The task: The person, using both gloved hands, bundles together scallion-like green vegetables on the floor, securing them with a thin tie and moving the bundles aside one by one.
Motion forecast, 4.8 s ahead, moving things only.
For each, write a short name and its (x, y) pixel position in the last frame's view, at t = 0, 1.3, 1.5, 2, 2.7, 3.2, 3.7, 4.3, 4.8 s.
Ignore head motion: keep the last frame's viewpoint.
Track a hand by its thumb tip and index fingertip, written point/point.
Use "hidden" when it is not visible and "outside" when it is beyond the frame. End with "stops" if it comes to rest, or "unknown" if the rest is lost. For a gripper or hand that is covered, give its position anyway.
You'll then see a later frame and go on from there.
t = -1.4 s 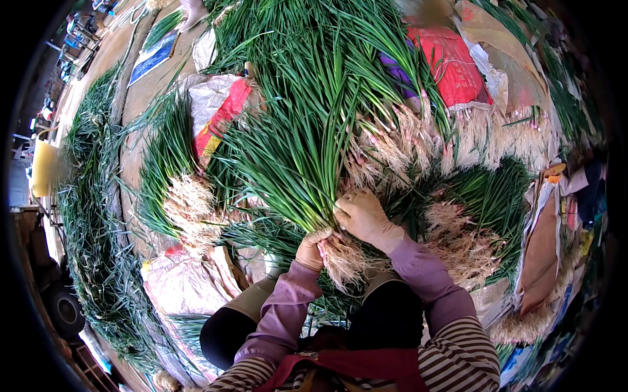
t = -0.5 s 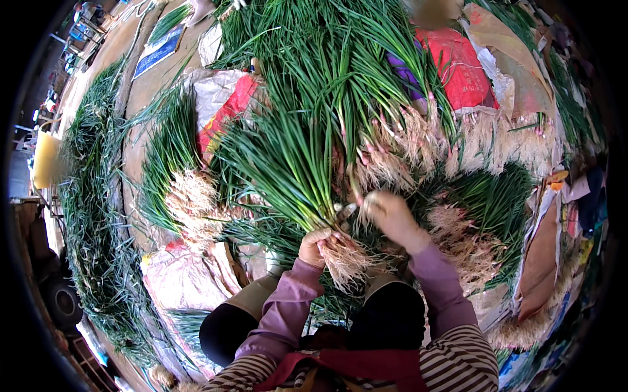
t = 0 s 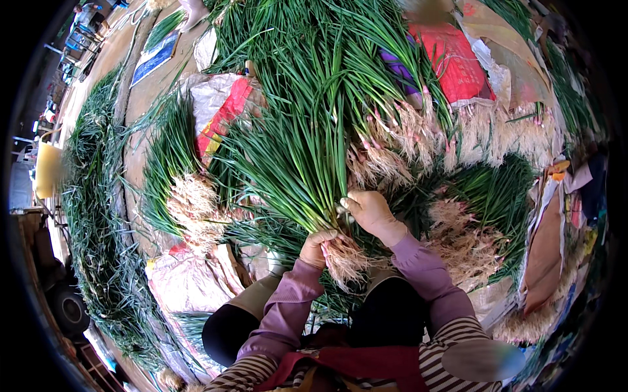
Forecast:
bunch of green scallions with roots: (304, 188) (306, 187) (306, 189) (311, 183) (305, 185) (305, 183) (295, 178) (309, 185) (317, 187)
left hand: (332, 233)/(339, 234) (333, 226)/(342, 224) (332, 226)/(342, 227) (336, 230)/(345, 223) (328, 226)/(338, 222) (325, 230)/(337, 214) (320, 230)/(329, 212) (329, 226)/(338, 227) (340, 233)/(350, 233)
right hand: (345, 204)/(352, 204) (362, 205)/(362, 207) (355, 193)/(363, 197) (359, 212)/(364, 211) (356, 216)/(359, 214) (355, 195)/(360, 196) (398, 121)/(403, 123) (348, 200)/(346, 204) (357, 193)/(364, 195)

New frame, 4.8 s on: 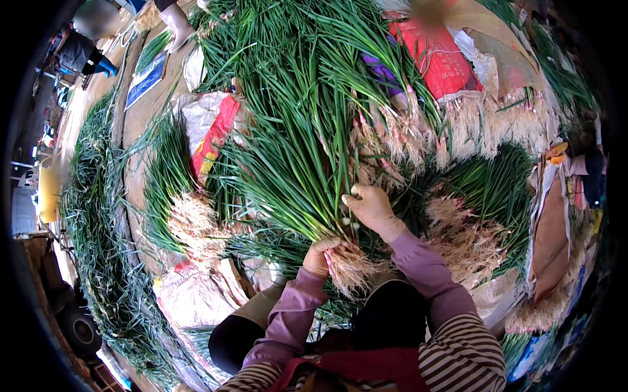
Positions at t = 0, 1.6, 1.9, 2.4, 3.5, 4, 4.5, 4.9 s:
bunch of green scallions with roots: (306, 198) (267, 190) (276, 191) (294, 200) (287, 200) (300, 203) (301, 197) (251, 189)
left hand: (333, 241)/(343, 239) (288, 234)/(295, 215) (305, 233)/(311, 217) (323, 235)/(333, 232) (319, 242)/(327, 220) (331, 240)/(340, 239) (333, 239)/(342, 222) (295, 238)/(302, 213)
right hand: (346, 200)/(353, 201) (390, 154)/(390, 159) (381, 107)/(386, 117) (353, 229)/(355, 228) (363, 127)/(372, 130) (347, 213)/(354, 216) (356, 205)/(356, 208) (375, 148)/(379, 157)

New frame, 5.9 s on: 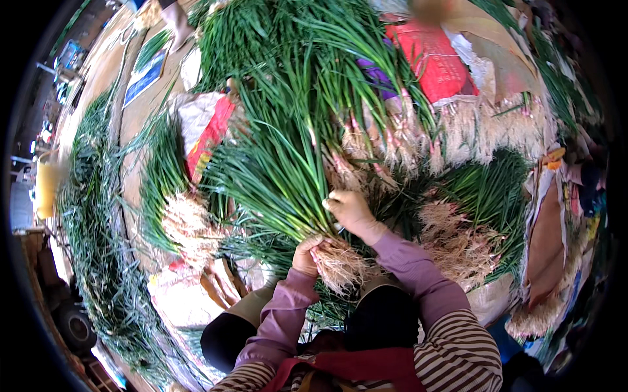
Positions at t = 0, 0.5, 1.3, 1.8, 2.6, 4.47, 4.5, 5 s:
bunch of green scallions with roots: (290, 200) (288, 198) (295, 199) (300, 199) (301, 196) (252, 194) (249, 194) (281, 195)
left hand: (319, 237)/(329, 233) (323, 239)/(332, 223) (321, 239)/(330, 238) (323, 242)/(337, 226) (320, 243)/(331, 232) (268, 243)/(285, 214) (268, 244)/(284, 215) (289, 241)/(305, 228)
right hand: (328, 203)/(333, 206) (404, 137)/(404, 140) (353, 232)/(354, 227) (355, 214)/(362, 216) (352, 201)/(355, 201) (355, 272)/(357, 269) (355, 273)/(359, 270) (312, 224)/(307, 226)

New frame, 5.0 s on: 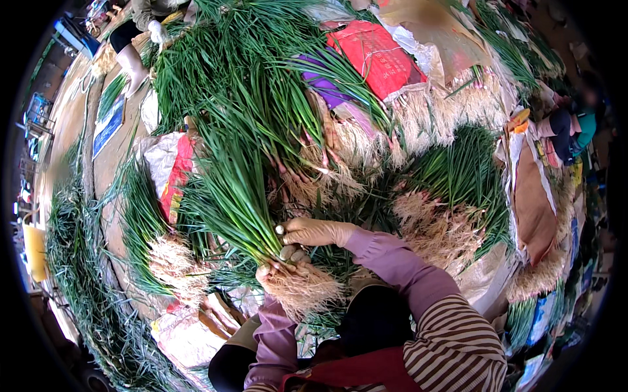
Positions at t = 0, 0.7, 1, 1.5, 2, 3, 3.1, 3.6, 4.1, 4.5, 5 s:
bunch of green scallions with roots: (247, 221) (261, 215) (261, 215) (265, 206) (250, 207) (268, 230) (259, 225) (276, 231) (285, 226) stops
left hand: (265, 264)/(277, 248) (292, 257)/(301, 237) (296, 254)/(307, 233) (289, 245)/(308, 239) (271, 250)/(284, 234) (290, 267)/(304, 248) (276, 275)/(289, 248) (304, 269)/(316, 247) (300, 267)/(315, 256) (294, 269)/(310, 255) (296, 270)/(312, 253)
right hand: (283, 243)/(280, 246) (371, 101)/(374, 103) (355, 137)/(355, 131) (324, 203)/(326, 191) (300, 210)/(305, 217) (317, 254)/(320, 253) (339, 284)/(343, 283) (342, 218)/(338, 217) (323, 245)/(316, 223) (358, 212)/(351, 216) (337, 251)/(337, 259)

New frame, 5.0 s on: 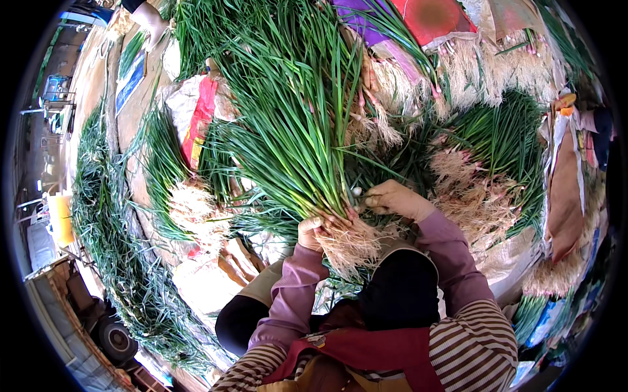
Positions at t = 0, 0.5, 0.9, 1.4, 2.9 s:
bunch of green scallions with roots: (308, 176) (307, 177) (309, 176) (303, 173) (254, 161)
left hand: (318, 222)/(338, 204) (322, 221)/(337, 183) (322, 222)/(343, 198) (317, 220)/(332, 202) (280, 204)/(291, 177)
right hand: (366, 204)/(365, 212) (378, 190)/(384, 170) (356, 195)/(355, 201) (341, 198)/(338, 206) (344, 214)/(322, 188)

